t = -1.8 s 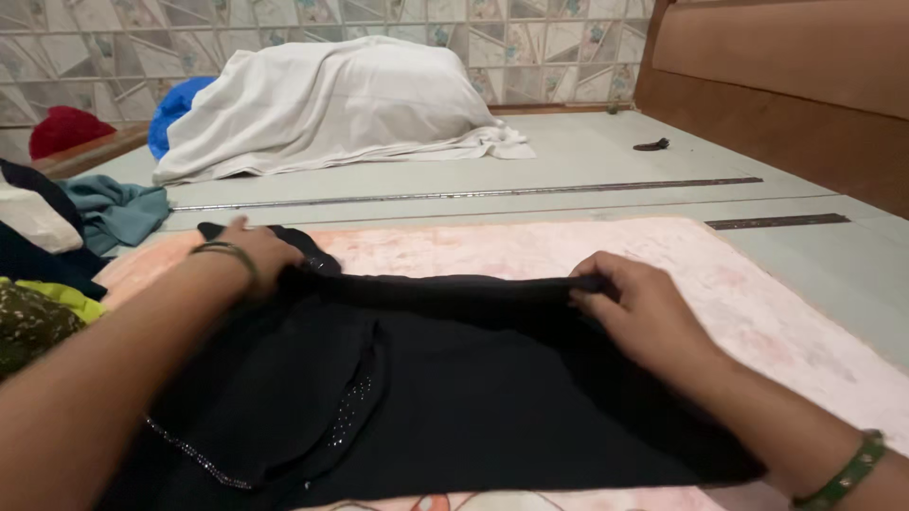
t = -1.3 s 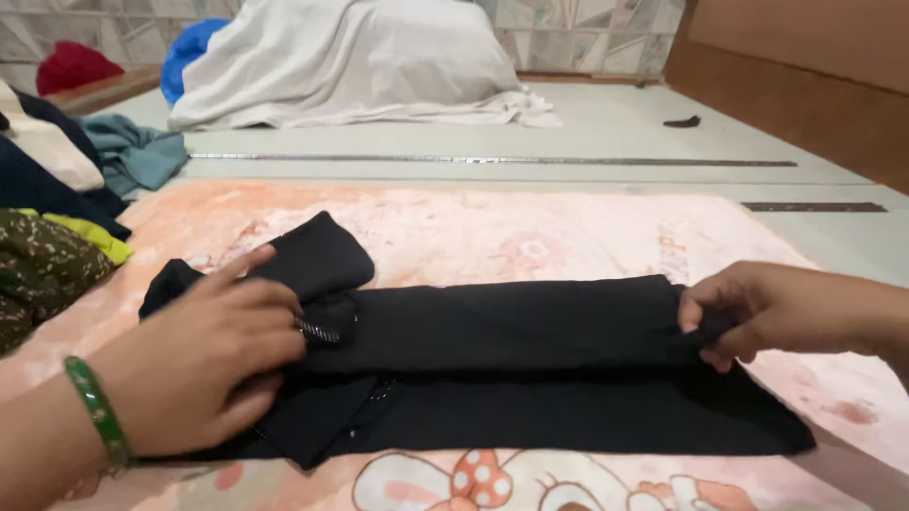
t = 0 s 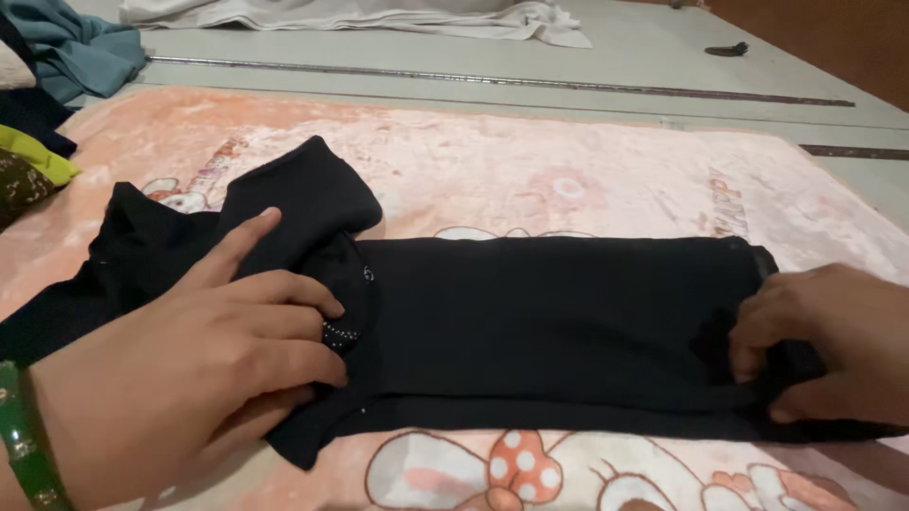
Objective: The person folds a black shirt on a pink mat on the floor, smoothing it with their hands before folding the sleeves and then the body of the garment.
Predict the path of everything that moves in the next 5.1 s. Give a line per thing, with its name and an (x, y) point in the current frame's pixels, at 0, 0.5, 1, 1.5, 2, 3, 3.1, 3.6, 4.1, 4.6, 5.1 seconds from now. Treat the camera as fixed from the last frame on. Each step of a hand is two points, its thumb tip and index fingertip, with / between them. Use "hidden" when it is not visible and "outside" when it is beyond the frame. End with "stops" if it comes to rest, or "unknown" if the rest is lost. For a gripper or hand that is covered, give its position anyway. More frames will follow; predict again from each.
black shirt: (440, 329) (448, 338) (461, 340) (449, 331) (439, 326) (391, 326) (388, 330) (286, 358) (294, 379) (157, 424) (114, 506)
left hand: (288, 411)/(318, 393) (281, 431)/(305, 424) (304, 442)/(325, 416) (302, 434)/(321, 412) (298, 432)/(314, 407) (174, 196)/(150, 181) (176, 203)/(154, 189) (174, 203)/(169, 223) (108, 265)/(123, 231) (112, 256)/(148, 276) (42, 374)/(95, 369)
right hand: (792, 417)/(759, 382) (822, 456)/(797, 428) (650, 330)/(639, 273) (659, 325)/(662, 252) (654, 323)/(662, 253) (327, 216)/(360, 196) (306, 198)/(331, 182) outside outside outside (214, 410)/(144, 359)

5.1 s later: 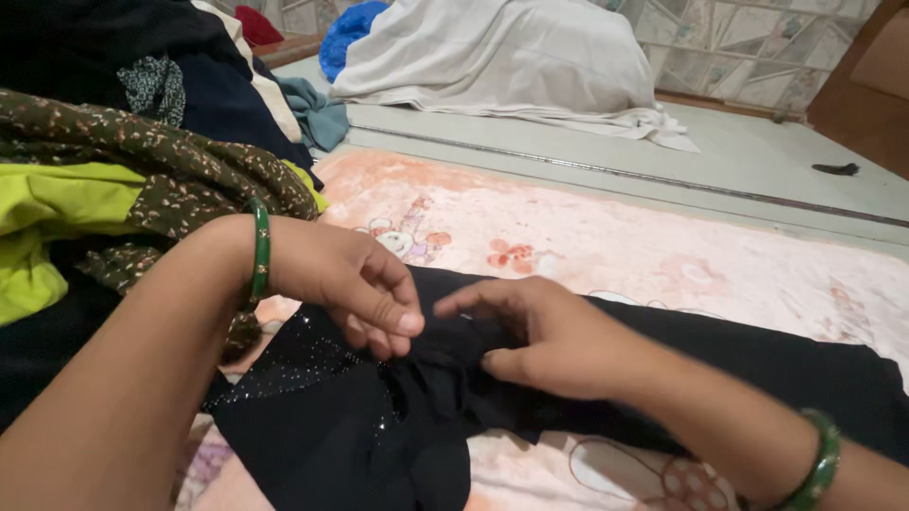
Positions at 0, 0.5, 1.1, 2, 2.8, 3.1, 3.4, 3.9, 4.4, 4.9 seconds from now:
black shirt: (525, 397) (511, 388) (536, 388) (541, 380) (549, 385) (542, 390) (525, 397) (531, 398) (561, 388) (575, 383)
left hand: (408, 322)/(401, 331) (435, 357)/(439, 359) (446, 419)/(465, 408) (453, 401)/(485, 395) (444, 478)/(505, 468) (450, 464)/(502, 458) (389, 358)/(403, 347) (373, 401)/(383, 354) (392, 358)/(421, 323) (462, 331)/(469, 298)
right hand: (491, 374)/(442, 329) (592, 481)/(529, 452) (575, 510)/(511, 413) (660, 434)/(600, 450) (631, 443)/(618, 415) (539, 341)/(546, 350) (457, 365)/(451, 334) (464, 361)/(453, 331) (460, 355)/(457, 330) (483, 316)/(480, 307)

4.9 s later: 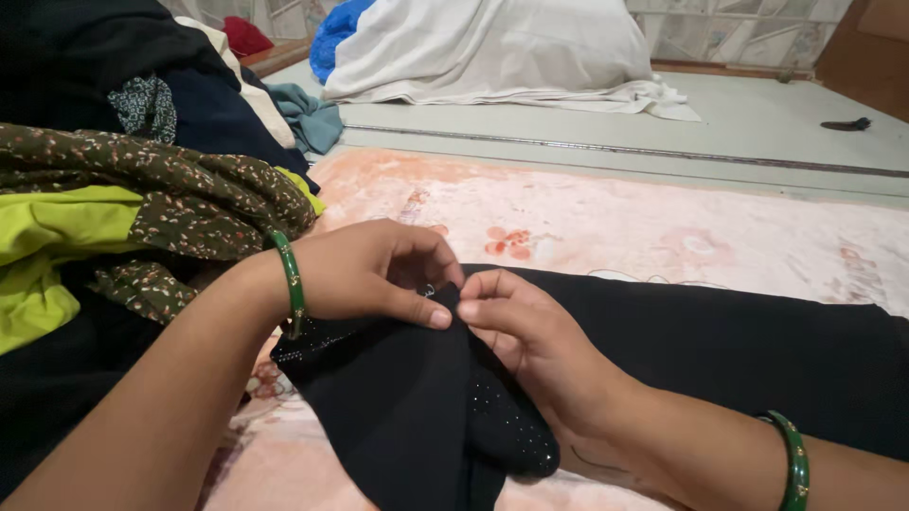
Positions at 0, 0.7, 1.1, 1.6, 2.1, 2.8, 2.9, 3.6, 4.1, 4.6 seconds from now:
black shirt: (547, 372) (551, 364) (549, 363) (551, 362) (560, 360) (566, 344) (566, 344) (574, 340) (574, 344) (599, 349)
left hand: (443, 325)/(452, 292) (436, 257)/(435, 244) (446, 263)/(438, 250) (445, 262)/(437, 251) (442, 269)/(433, 256) (407, 234)/(392, 244) (401, 255)/(388, 241) (451, 248)/(439, 218) (458, 351)/(438, 256) (445, 307)/(422, 230)
right hand: (462, 309)/(461, 300) (576, 418)/(537, 333) (617, 450)/(566, 348) (554, 479)/(518, 381) (534, 438)/(481, 403) (547, 265)/(536, 265) (545, 264)/(540, 264) (505, 293)/(511, 247) (476, 372)/(501, 278) (479, 375)/(503, 281)

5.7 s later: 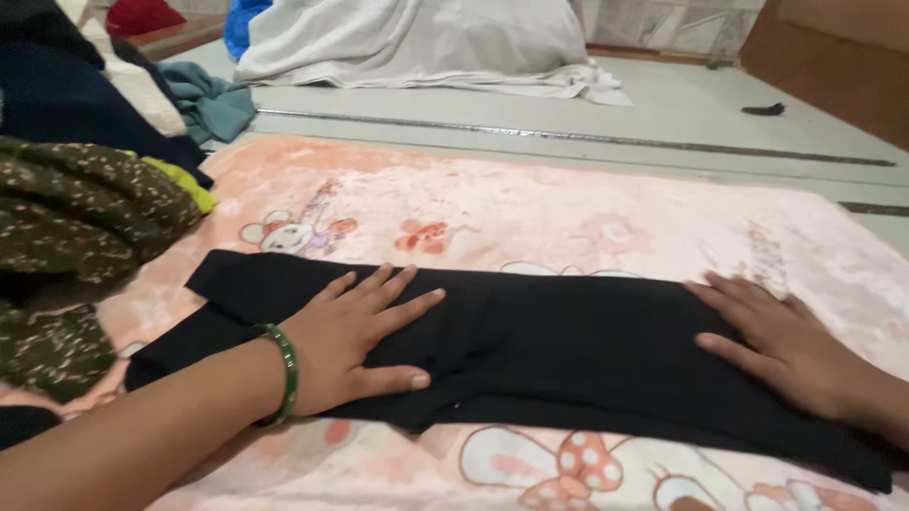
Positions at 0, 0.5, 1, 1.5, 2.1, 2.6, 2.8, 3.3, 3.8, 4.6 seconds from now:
black shirt: (497, 352) (510, 357) (511, 355) (514, 353) (401, 338) (372, 346) (365, 336) (352, 332) (361, 335) (378, 344)
left hand: (421, 382)/(442, 291) (433, 401)/(471, 312) (438, 406)/(477, 333) (430, 407)/(470, 338) (311, 172)/(366, 198) (324, 265)/(315, 273) (300, 277)/(302, 273) (246, 326)/(227, 291) (409, 382)/(410, 272) (325, 400)/(330, 263)
right hand: (700, 342)/(688, 280) (750, 335)/(801, 305) (750, 352)/(820, 370) (756, 312)/(755, 317) (390, 204)/(387, 213) (377, 258)/(350, 252) (435, 301)/(420, 252) (406, 413)/(397, 302) (406, 420)/(404, 307) (496, 298)/(524, 325)

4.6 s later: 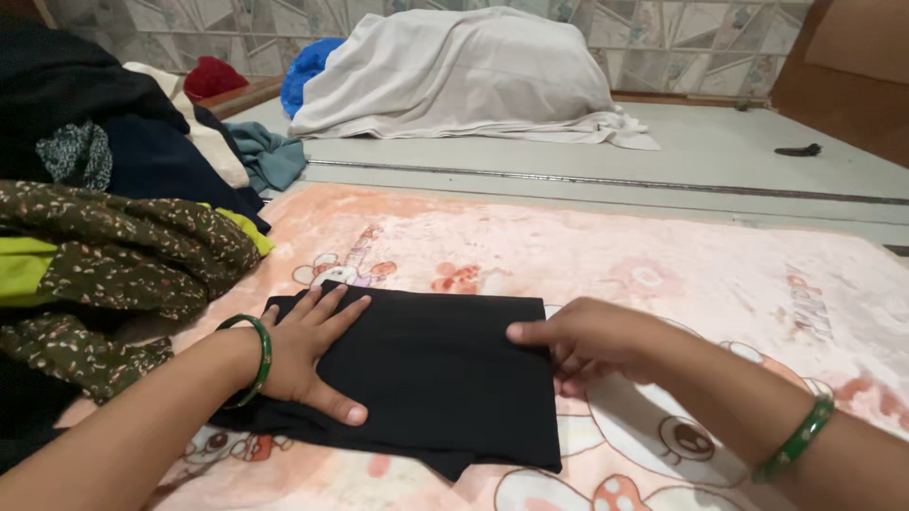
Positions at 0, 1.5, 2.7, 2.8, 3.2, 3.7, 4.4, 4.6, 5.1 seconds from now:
black shirt: (405, 376) (369, 346) (372, 349) (374, 348) (372, 344) (370, 345) (377, 347) (375, 348) (381, 339)
left hand: (354, 428)/(363, 299) (387, 405)/(405, 327) (340, 295)/(311, 314) (340, 299)/(307, 322) (321, 310)/(295, 289) (397, 323)/(375, 269) (386, 317)/(371, 271) (388, 319)/(370, 257) (429, 422)/(407, 291)
right hand: (516, 334)/(545, 362) (350, 280)/(344, 261) (351, 338)/(366, 281) (348, 340)/(363, 279) (338, 360)/(360, 285) (344, 372)/(359, 289) (378, 403)/(374, 306) (380, 406)/(373, 308) (427, 319)/(446, 300)

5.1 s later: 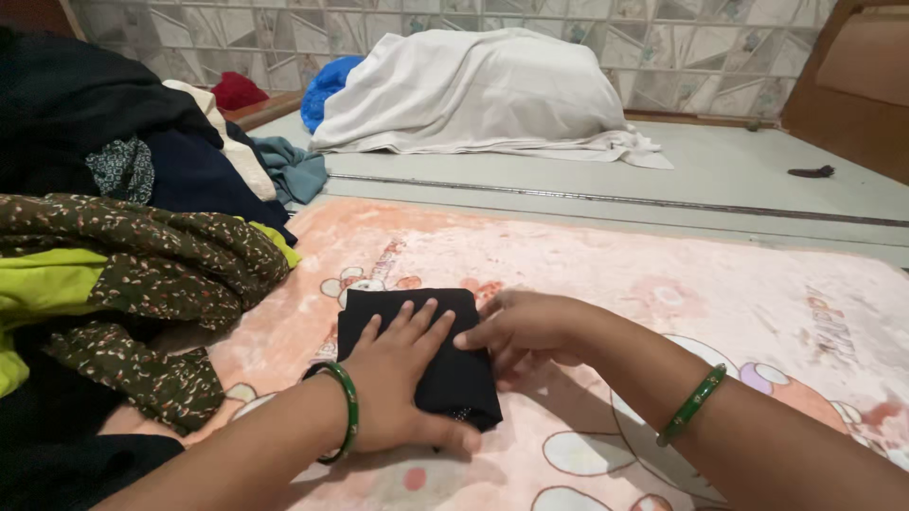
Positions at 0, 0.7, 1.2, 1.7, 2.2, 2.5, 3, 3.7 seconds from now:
black shirt: (418, 361) (391, 335) (420, 314) (441, 343) (518, 335) (715, 360) outside outside
left hand: (470, 450)/(444, 312) (406, 313)/(420, 315) (356, 267)/(397, 279) (386, 326)/(395, 325) (456, 327)/(459, 294) (642, 333)/(624, 312) outside outside
right hand: (464, 341)/(479, 321) (455, 293)/(459, 258) (476, 268)/(453, 286) (479, 324)/(469, 327) (573, 329)/(548, 299) (799, 359)/(751, 323) outside outside

